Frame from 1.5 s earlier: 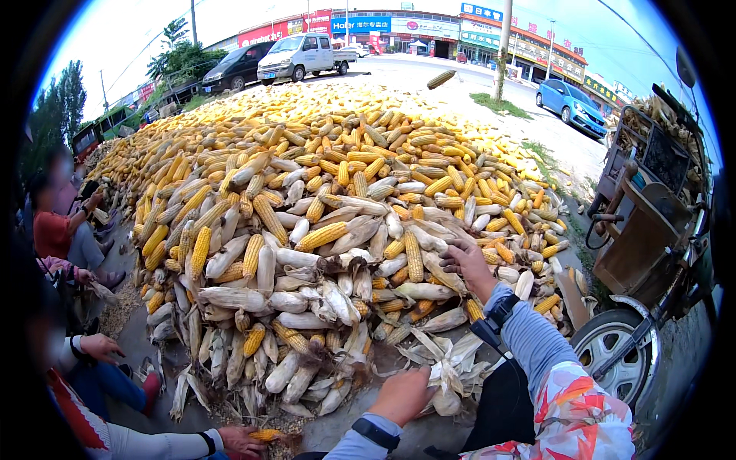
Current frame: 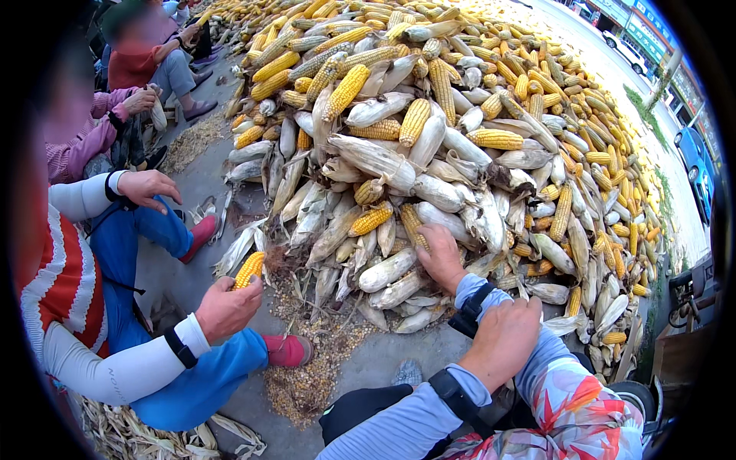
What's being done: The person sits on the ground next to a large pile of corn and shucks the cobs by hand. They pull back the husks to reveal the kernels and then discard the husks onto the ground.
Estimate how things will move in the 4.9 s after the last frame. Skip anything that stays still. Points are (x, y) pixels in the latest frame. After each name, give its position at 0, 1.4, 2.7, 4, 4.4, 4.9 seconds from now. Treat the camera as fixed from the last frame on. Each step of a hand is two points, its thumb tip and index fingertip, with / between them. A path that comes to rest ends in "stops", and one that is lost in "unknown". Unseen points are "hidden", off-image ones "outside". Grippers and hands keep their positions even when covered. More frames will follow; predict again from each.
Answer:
long pale yellow corn cob: (414, 228) (457, 271) (581, 340) (584, 329) (583, 319) (569, 276)
clump of brown corn silk: hidden hidden (542, 310) (501, 328) (485, 324) hidden
left hand: (535, 325)/(528, 312) (535, 343)/(528, 329) (536, 332)/(537, 297) (520, 269)/(505, 258) (478, 228)/(471, 223) (464, 222)/(450, 215)
right hand: (419, 250)/(419, 233) (465, 287)/(472, 271) (570, 284)/(565, 286) (514, 322)/(514, 317) (527, 337)/(529, 331) (485, 295)/(486, 284)

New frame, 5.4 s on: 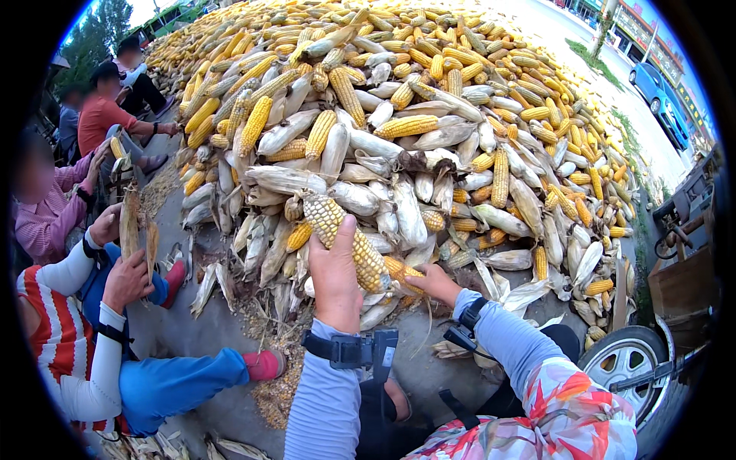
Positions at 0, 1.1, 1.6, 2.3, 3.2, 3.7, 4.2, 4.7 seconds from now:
long pale yellow corn cob: (346, 242) (430, 280) (377, 263) (409, 272) (399, 261) (410, 264) (410, 267) (421, 332)
long orange corn cob: (401, 274) (476, 295) (490, 270) (482, 297) (476, 344) hidden hidden hidden
left hand: (344, 219)/(339, 212) (439, 263)/(438, 258) (371, 237)/(377, 232) (412, 262)/(414, 261) (388, 238)/(387, 235) (408, 242)/(406, 239) (404, 255)/(407, 254) (379, 241)/(380, 231)
right hand: (409, 277)/(412, 270) (452, 289)/(455, 255) (470, 271)/(475, 240) (442, 306)/(426, 277) (452, 321)/(451, 318) (507, 229)/(499, 217) (415, 304)/(422, 260) (428, 346)/(420, 330)

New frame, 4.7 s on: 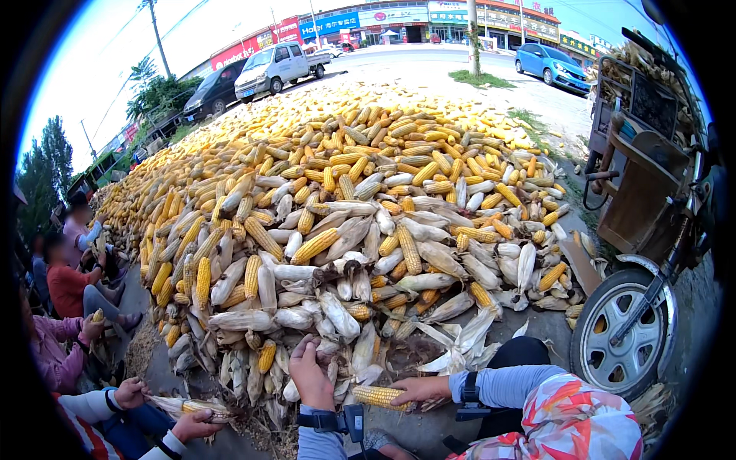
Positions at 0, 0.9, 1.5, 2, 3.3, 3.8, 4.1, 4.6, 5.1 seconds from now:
short golden corn cob: (267, 356) (267, 356) (267, 356) (267, 356) (271, 362) (296, 363) (292, 367) (288, 364) (297, 349)
short pale yellow corn cob: hidden hidden hidden hidden hidden (284, 349) (283, 350) (283, 348) (296, 335)
left hand: (310, 343)/(309, 336) (332, 341)/(330, 336) (351, 361)/(341, 342) (356, 362)/(342, 350) (286, 348)/(273, 335) (307, 349)/(295, 336) (311, 353)/(300, 339) unknown
right hand: (392, 404)/(386, 396) (412, 315)/(408, 310) (397, 373)/(391, 366) (349, 357)/(344, 350) (271, 353)/(270, 347) (305, 369)/(298, 355) (301, 369)/(290, 356) (295, 368)/(288, 356) (303, 361)/(297, 349)

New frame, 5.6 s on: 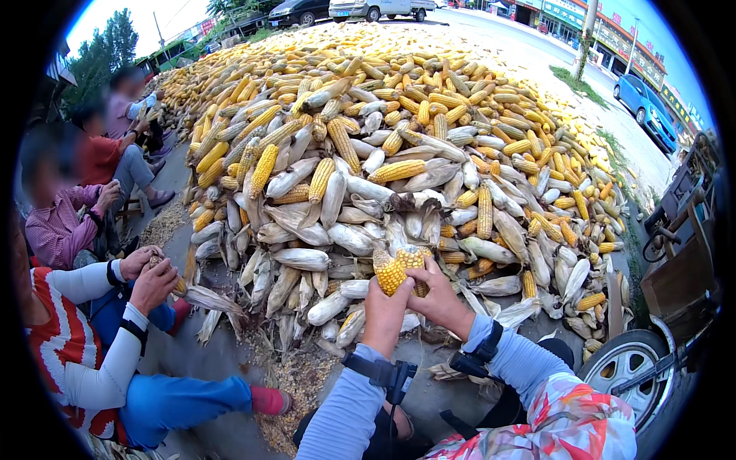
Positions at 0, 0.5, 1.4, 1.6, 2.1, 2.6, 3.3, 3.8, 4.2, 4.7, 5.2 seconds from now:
short golden corn cob: (389, 273) (454, 284) (549, 283) (545, 281) (526, 265) (523, 268) (493, 261) (488, 266) (492, 267) hidden hidden
short pale yellow corn cob: (414, 263) (479, 287) (537, 272) (537, 266) (531, 269) (530, 270) (470, 360) hidden hidden hidden hidden
left hand: (408, 279)/(395, 272) (422, 277)/(426, 274) (518, 288)/(518, 290) (511, 285)/(511, 287) (480, 262)/(480, 258) (485, 267)/(484, 267) (458, 256)/(459, 255) (466, 260)/(465, 259) (469, 274)/(467, 268) (473, 269)/(463, 255) (484, 278)/(475, 270)
right hand: (402, 299)/(406, 271) (491, 291)/(486, 262) (541, 277)/(543, 256) (542, 272)/(540, 254) (540, 272)/(533, 258) (539, 271)/(532, 258) (471, 350)/(464, 345) (531, 234)/(523, 223) (468, 290)/(470, 261) (451, 364)/(451, 360) (621, 183)/(616, 179)

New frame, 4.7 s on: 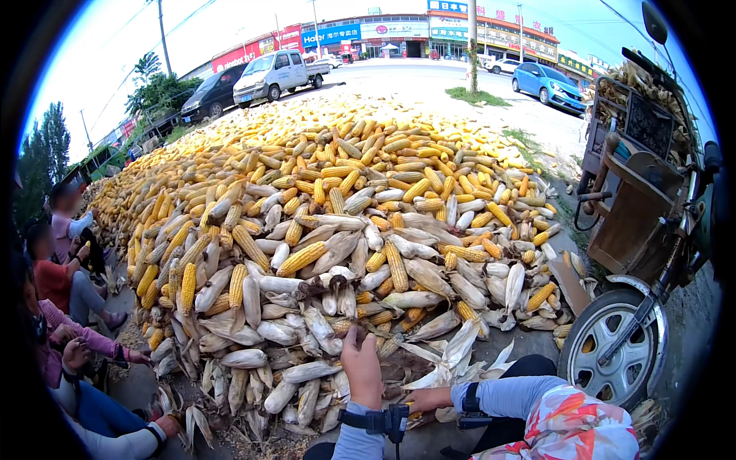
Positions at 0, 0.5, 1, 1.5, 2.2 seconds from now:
bunch of loose dry corn husks: (454, 370) (454, 370) (454, 370) (440, 381) (433, 348)
left hand: (369, 334)/(360, 324) (382, 339)/(377, 332) (376, 352)/(364, 338) (453, 407)/(445, 388) (452, 407)/(444, 386)
right hand: (401, 415)/(404, 411) (501, 190)/(497, 187) (388, 375)/(380, 373) (423, 414)/(420, 409) (413, 388)/(416, 384)

